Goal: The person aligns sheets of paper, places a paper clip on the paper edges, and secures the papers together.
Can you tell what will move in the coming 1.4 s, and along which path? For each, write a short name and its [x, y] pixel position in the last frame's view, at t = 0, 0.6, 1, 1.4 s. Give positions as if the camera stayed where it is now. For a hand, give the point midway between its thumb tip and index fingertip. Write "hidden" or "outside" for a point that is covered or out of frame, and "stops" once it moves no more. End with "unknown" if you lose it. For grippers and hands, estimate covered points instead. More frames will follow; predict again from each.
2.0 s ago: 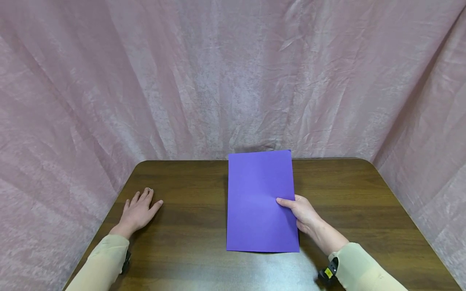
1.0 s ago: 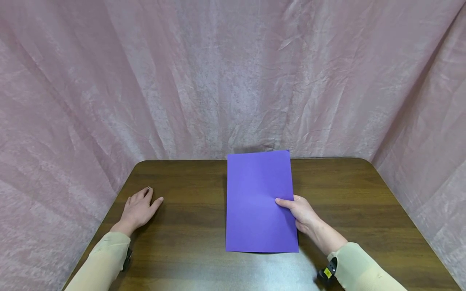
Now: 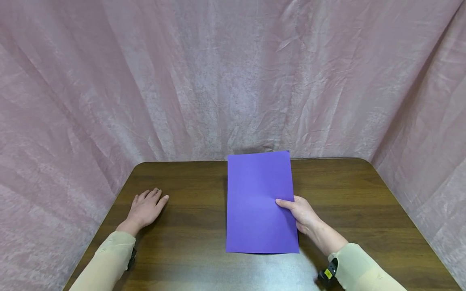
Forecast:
left hand: [163, 193] [177, 191] [187, 189] [196, 189]

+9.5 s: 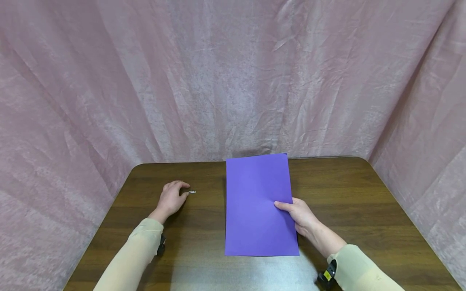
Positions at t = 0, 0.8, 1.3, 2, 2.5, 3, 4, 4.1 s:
small metal paper clip: [192, 192] [192, 192] [192, 192] [193, 192] [191, 189] [189, 187] [192, 182] hidden
left hand: [187, 189] [188, 190] [189, 191] [190, 192] [188, 188] [186, 186] [186, 177] unknown

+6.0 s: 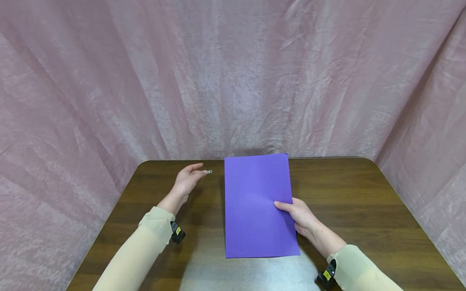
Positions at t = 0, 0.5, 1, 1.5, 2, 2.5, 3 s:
small metal paper clip: [208, 171] [210, 171] [213, 169] [215, 167] [216, 166] [217, 166] hidden
left hand: [203, 168] [205, 166] [208, 164] [210, 163] stops

